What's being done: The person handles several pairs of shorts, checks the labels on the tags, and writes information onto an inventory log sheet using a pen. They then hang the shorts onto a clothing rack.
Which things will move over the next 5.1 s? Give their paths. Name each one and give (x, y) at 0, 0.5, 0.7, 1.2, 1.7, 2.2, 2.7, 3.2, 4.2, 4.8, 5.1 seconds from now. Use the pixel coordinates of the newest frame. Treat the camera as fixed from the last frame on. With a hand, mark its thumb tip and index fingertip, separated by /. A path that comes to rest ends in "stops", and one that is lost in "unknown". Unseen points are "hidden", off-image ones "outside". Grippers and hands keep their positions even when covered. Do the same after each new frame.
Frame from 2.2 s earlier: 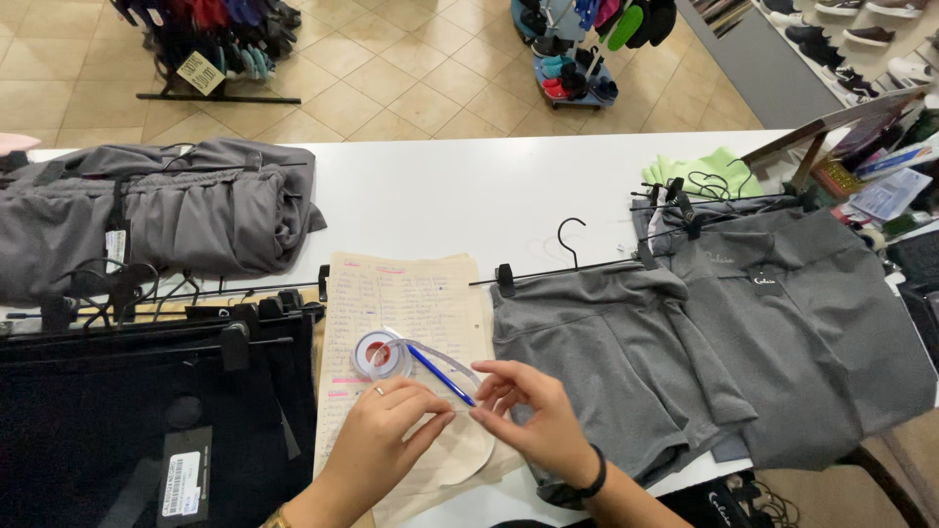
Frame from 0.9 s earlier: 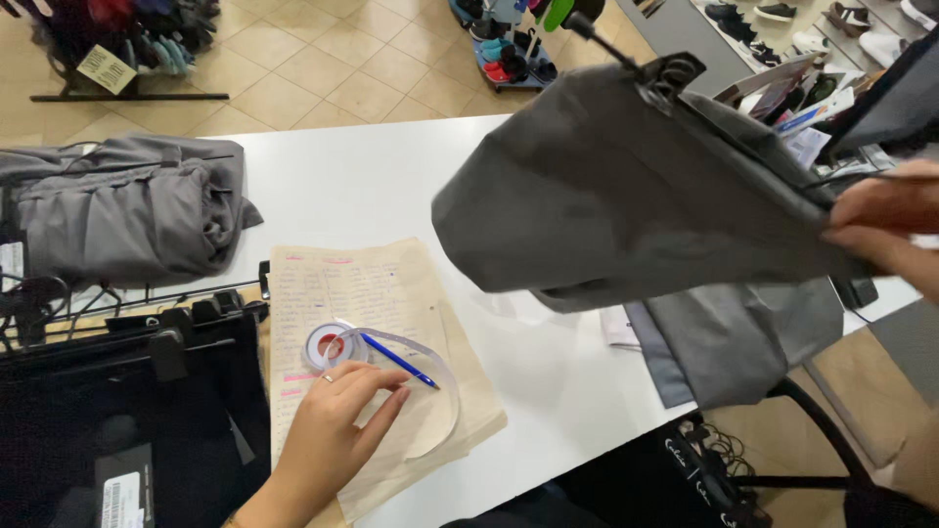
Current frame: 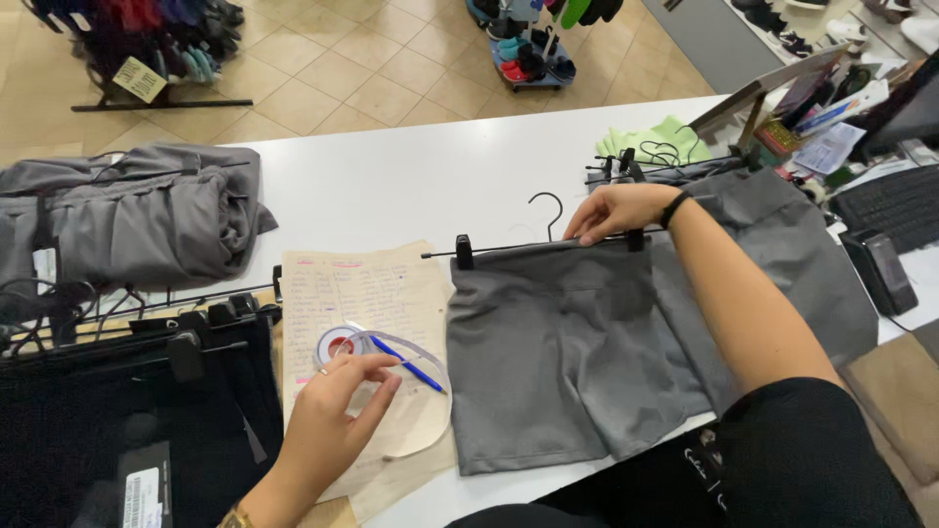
gray shorts on clip hanger: (565, 352) (557, 350) (558, 351) (634, 209) (609, 210) (629, 234) (544, 314) (533, 302) stops
left hand: (394, 383)/(395, 364) (427, 382)/(428, 345) (430, 375)/(433, 340) (409, 373)/(413, 338) (399, 372)/(405, 339) (374, 351)/(368, 317) (367, 341)/(355, 302) (397, 354)/(394, 307) (458, 268)/(453, 229) (462, 326)/(452, 293) (459, 327)/(449, 293)
right hand: (585, 245)/(567, 242) (559, 251)/(552, 247) (552, 250)/(549, 248) (715, 132)/(702, 125) (668, 151)/(640, 132) (902, 139)/(869, 117) (537, 193)/(533, 197) (510, 204)/(503, 208) (471, 228)/(471, 222) (453, 225)/(456, 222) (453, 225)/(456, 222)

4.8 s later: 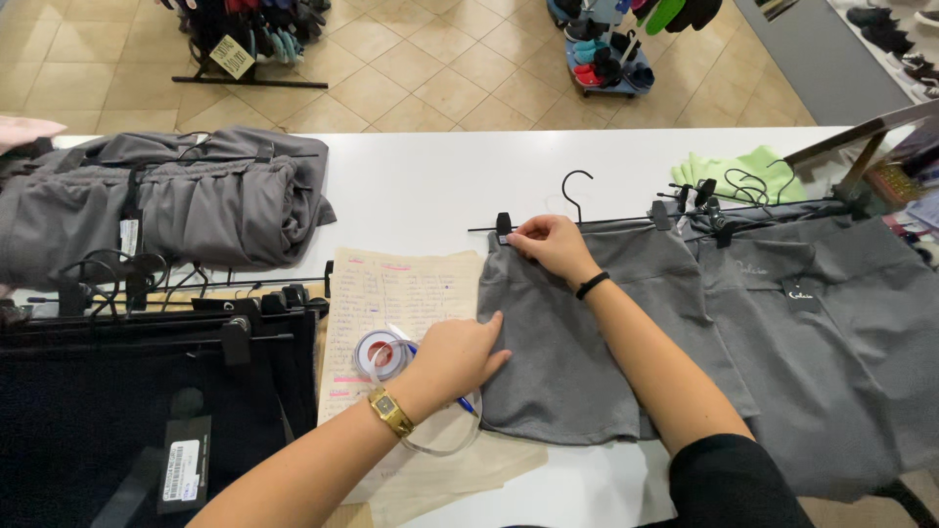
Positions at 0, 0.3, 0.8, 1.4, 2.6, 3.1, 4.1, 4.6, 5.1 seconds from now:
gray shorts on clip hanger: (594, 337) (594, 337) (594, 337) (594, 337) (594, 337) (594, 337) (594, 337) (582, 339) (684, 374)
small white price sticker: (503, 239) (504, 239) (503, 240) (504, 239) (502, 240) (501, 241) (502, 239) (522, 224) (491, 251)
left hand: (506, 351)/(499, 313) (502, 351)/(497, 313) (501, 354)/(496, 315) (499, 354)/(495, 313) (498, 356)/(494, 315) (498, 357)/(493, 316) (499, 357)/(494, 315) (500, 349)/(500, 310) (550, 399)/(522, 381)
right hand: (510, 241)/(514, 237) (509, 240)/(513, 236) (509, 240)/(514, 237) (509, 240)/(514, 237) (508, 240)/(513, 236) (506, 241)/(512, 236) (524, 229)/(537, 220) (575, 219)/(569, 214) unknown

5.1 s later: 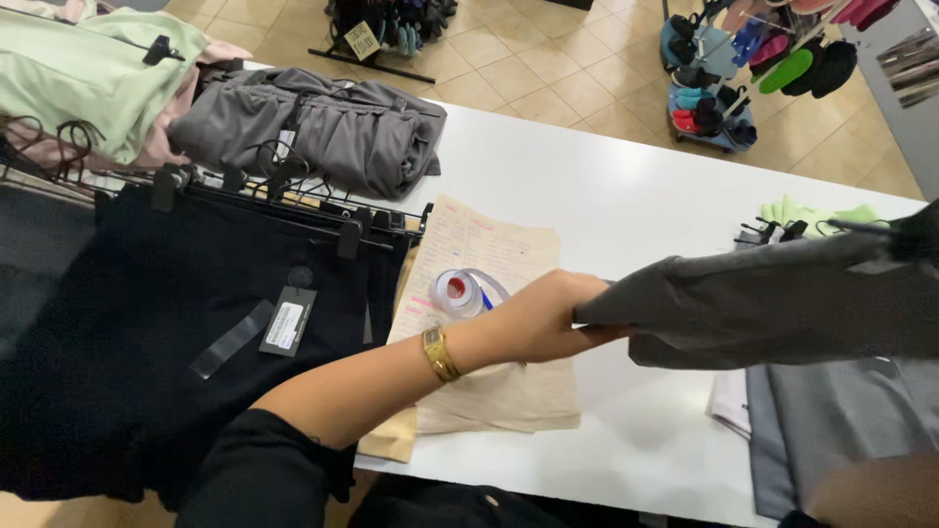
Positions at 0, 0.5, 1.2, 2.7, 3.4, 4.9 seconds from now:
gray shorts on clip hanger: (770, 301) (541, 340) (773, 452) (652, 403) stops
small white price sticker: (593, 214) (542, 198) (726, 352) (576, 296) stops
left hand: (626, 333)/(603, 315) (387, 411)/(354, 422) outside/(338, 515) outside outside outside

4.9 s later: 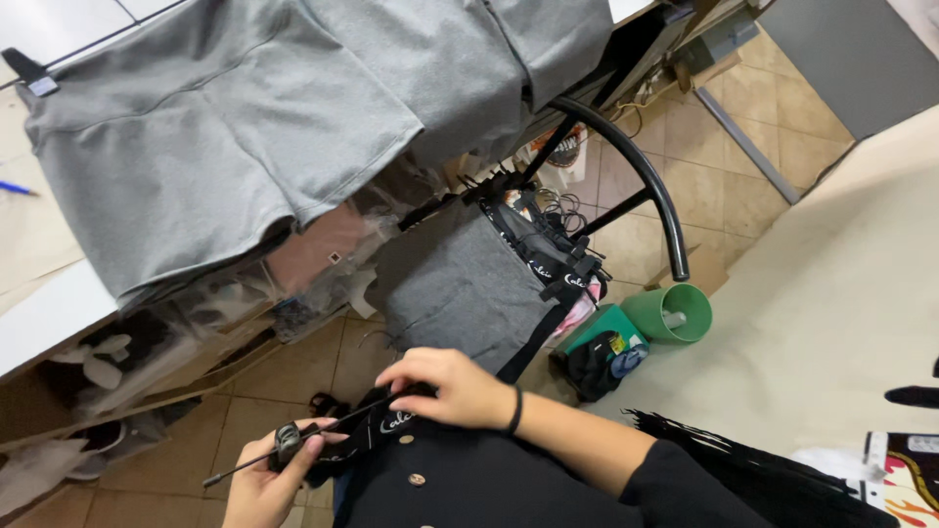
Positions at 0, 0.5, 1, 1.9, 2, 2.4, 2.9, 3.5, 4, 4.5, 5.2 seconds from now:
black logo-waistband shorts on hanger: (367, 437) (326, 408) (306, 412) (324, 395) (326, 395) (332, 387) (331, 390) (279, 387) (297, 393) (285, 394) (217, 379)
heather gray shorts on clip hanger: (462, 293) (454, 299) (463, 331) (612, 268) (607, 265) (570, 280) (469, 293) (434, 321) (466, 321) stops
left hand: (319, 440)/(332, 425) (273, 443)/(279, 427) (245, 443)/(250, 426) (270, 429)/(273, 413) (272, 427)/(275, 412) (282, 419)/(285, 405) (271, 417)/(278, 405) (215, 432)/(218, 414) (225, 430)/(230, 416) (119, 487)/(159, 465) outside
right hand: (400, 390)/(388, 377) (518, 261)/(526, 255) (555, 282)/(555, 280) (687, 138)/(670, 98) (690, 140)/(672, 101) (663, 137)/(637, 146) (546, 260)/(548, 258) (532, 237)/(522, 234) (494, 137)/(501, 103) (414, 84)/(417, 59) (133, 368)/(106, 363)

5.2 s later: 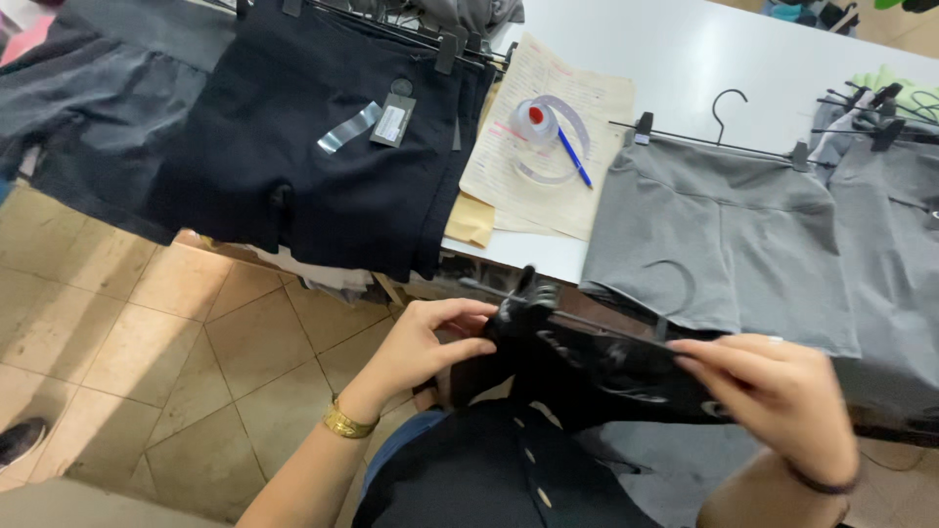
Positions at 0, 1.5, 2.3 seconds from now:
black logo-waistband shorts on hanger: (594, 374) (567, 262) (657, 343)
left hand: (493, 349)/(501, 317) (425, 223)/(443, 204) (484, 300)/(524, 237)
right hand: (685, 370)/(673, 352) (681, 318)/(677, 307) (838, 474)/(821, 451)

